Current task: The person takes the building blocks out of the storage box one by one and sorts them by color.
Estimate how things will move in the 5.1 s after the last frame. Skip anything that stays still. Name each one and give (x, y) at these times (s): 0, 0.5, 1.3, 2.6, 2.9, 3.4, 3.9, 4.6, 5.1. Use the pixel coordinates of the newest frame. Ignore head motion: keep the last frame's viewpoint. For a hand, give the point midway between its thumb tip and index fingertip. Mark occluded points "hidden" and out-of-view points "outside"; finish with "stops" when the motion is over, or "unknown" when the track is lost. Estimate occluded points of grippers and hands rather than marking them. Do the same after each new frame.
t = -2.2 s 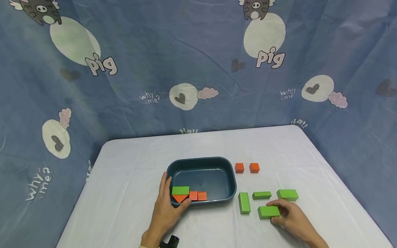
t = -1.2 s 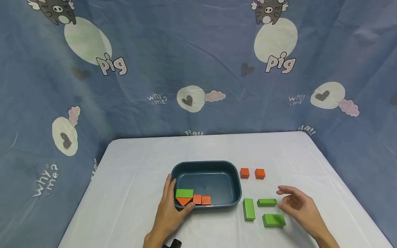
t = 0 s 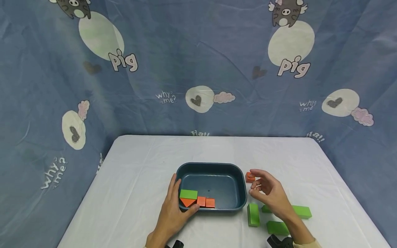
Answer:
right hand: (243, 180) (230, 173) (207, 161) (185, 169) (183, 169) (182, 171) (179, 181) (181, 194) (182, 192)

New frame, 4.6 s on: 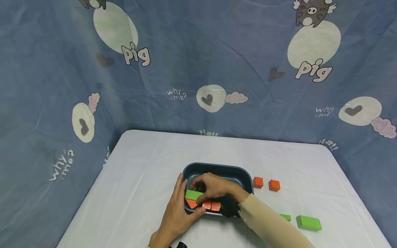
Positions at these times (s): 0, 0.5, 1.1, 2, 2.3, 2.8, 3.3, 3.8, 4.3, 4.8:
green rectangular block: (194, 196) (195, 194) (196, 190) (195, 185) (197, 183) (204, 179) (214, 175) (229, 172) (244, 171) (261, 171)
right hand: (188, 195) (188, 193) (193, 188) (191, 184) (193, 181) (201, 178) (210, 174) (225, 172) (239, 171) (255, 171)

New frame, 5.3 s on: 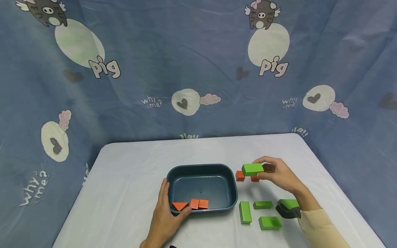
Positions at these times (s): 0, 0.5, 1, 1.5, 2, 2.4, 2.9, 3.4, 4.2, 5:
green rectangular block: (253, 169) (272, 177) (286, 190) (301, 208) (303, 216) (302, 222) (301, 222) (298, 222) stops
right hand: (248, 170) (265, 178) (279, 189) (294, 207) (296, 215) (296, 220) (295, 221) (300, 220) (290, 194) (271, 184)

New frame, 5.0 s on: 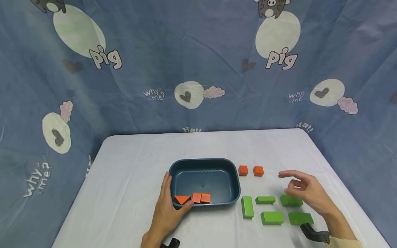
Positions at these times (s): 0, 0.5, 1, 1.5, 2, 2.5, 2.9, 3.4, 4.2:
right hand: (275, 181) (264, 178) (250, 173) (230, 168) (218, 166) (205, 165) (196, 164) (188, 169) (184, 181)

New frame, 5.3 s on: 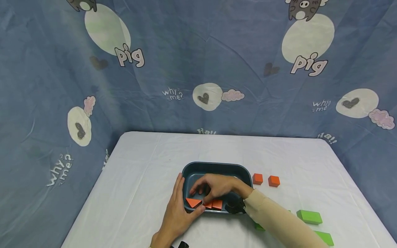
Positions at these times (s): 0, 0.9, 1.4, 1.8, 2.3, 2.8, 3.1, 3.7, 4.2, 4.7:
orange triangular block: (194, 203) (197, 203) (200, 203) (198, 202) (197, 200) (198, 187) (205, 178) (237, 163) (260, 160) (279, 163)
right hand: (191, 197) (191, 205) (195, 206) (192, 206) (192, 202) (194, 188) (201, 179) (231, 164) (253, 163) (271, 164)

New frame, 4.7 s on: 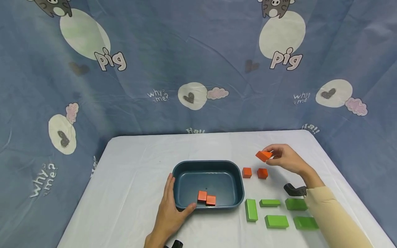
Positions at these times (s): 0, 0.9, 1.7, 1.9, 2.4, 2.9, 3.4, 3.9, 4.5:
orange triangular block: (264, 156) (278, 165) (280, 172) stops
right hand: (257, 158) (270, 167) (272, 175) (272, 175) (271, 172) (266, 165) (253, 160) (236, 159) (209, 164)

